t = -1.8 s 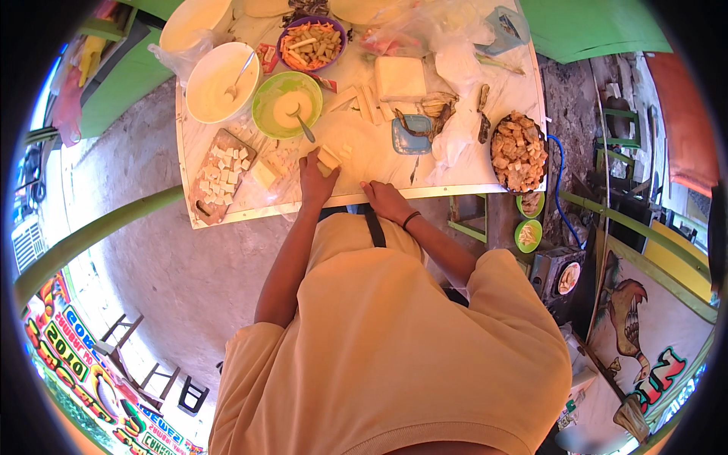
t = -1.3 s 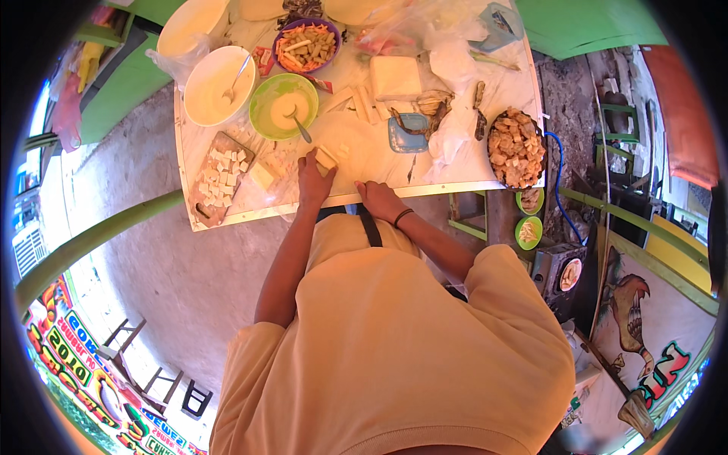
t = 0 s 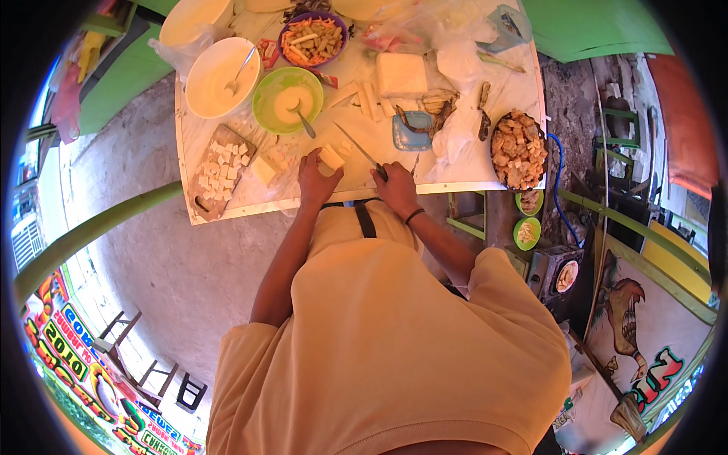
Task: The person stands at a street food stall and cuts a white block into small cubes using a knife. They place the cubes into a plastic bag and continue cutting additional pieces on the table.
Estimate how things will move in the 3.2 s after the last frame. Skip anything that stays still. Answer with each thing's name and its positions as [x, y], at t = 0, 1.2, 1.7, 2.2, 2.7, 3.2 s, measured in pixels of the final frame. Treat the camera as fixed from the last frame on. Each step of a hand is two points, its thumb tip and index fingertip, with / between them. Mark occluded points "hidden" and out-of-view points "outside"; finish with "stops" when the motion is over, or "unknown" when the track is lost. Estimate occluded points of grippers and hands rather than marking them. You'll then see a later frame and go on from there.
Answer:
black-handled kitchen knife: [363, 152] [442, 74] [402, 111] [371, 172] [362, 172] [363, 172]
small pale cheese-like block: [331, 158] [389, 89] [347, 162] [337, 154] stops
round cream plastic plate: [349, 150] [401, 79] stops
left hand: [340, 171]/[321, 149] [399, 102]/[380, 85] [358, 172]/[345, 148] [345, 164]/[328, 142] stops
right hand: [373, 173]/[384, 176] [437, 93]/[445, 95] [403, 137]/[413, 147] [377, 182]/[384, 195] [369, 180]/[377, 192] [370, 181]/[378, 193]

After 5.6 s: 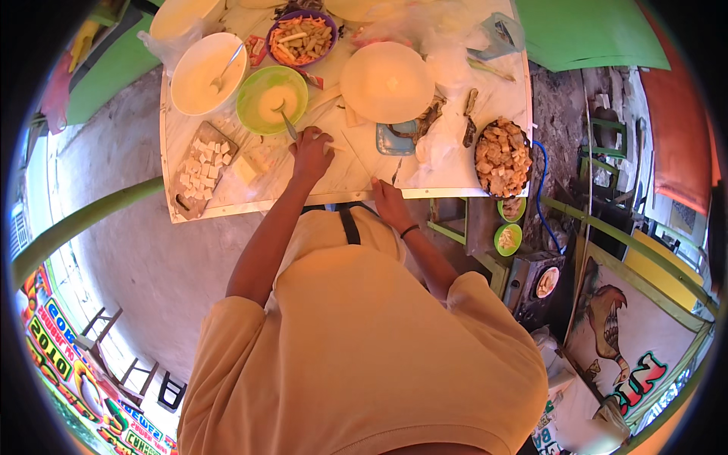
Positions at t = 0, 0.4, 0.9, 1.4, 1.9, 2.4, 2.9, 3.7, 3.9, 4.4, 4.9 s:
black-handled kitchen knife: [364, 167] [358, 168] [359, 164] [366, 171] [352, 167] [354, 171] [361, 168] [308, 135] stops
left hand: [332, 154]/[331, 139] [329, 150]/[324, 141] [330, 148]/[328, 144] [330, 149]/[328, 145] [326, 151]/[323, 145] [326, 151]/[325, 148] [326, 150]/[323, 144] [322, 163]/[307, 143] stops
right hand: [374, 179]/[377, 193] [367, 178]/[371, 192] [369, 174]/[374, 188] [376, 185]/[380, 198] [362, 177]/[367, 190] [364, 182]/[370, 194] [365, 185]/[375, 192] [326, 152]/[333, 145] [326, 150]/[331, 144] [326, 152]/[332, 145] [328, 154]/[335, 152]

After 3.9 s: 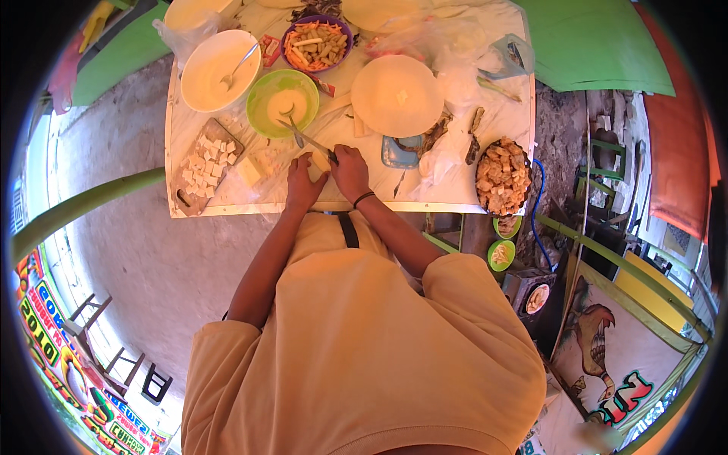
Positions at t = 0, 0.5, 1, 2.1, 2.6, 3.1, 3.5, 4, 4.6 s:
black-handled kitchen knife: [312, 142] [311, 141] [315, 142] [352, 184] [342, 183] [340, 183] [338, 181] [350, 187] [345, 183]
right hand: [330, 161]/[336, 155] [331, 162]/[336, 156] [332, 165]/[339, 163] [364, 197]/[369, 208] [347, 190]/[353, 201] [344, 190]/[353, 198] [342, 189]/[351, 200] [355, 200]/[360, 209] [350, 197]/[354, 208]

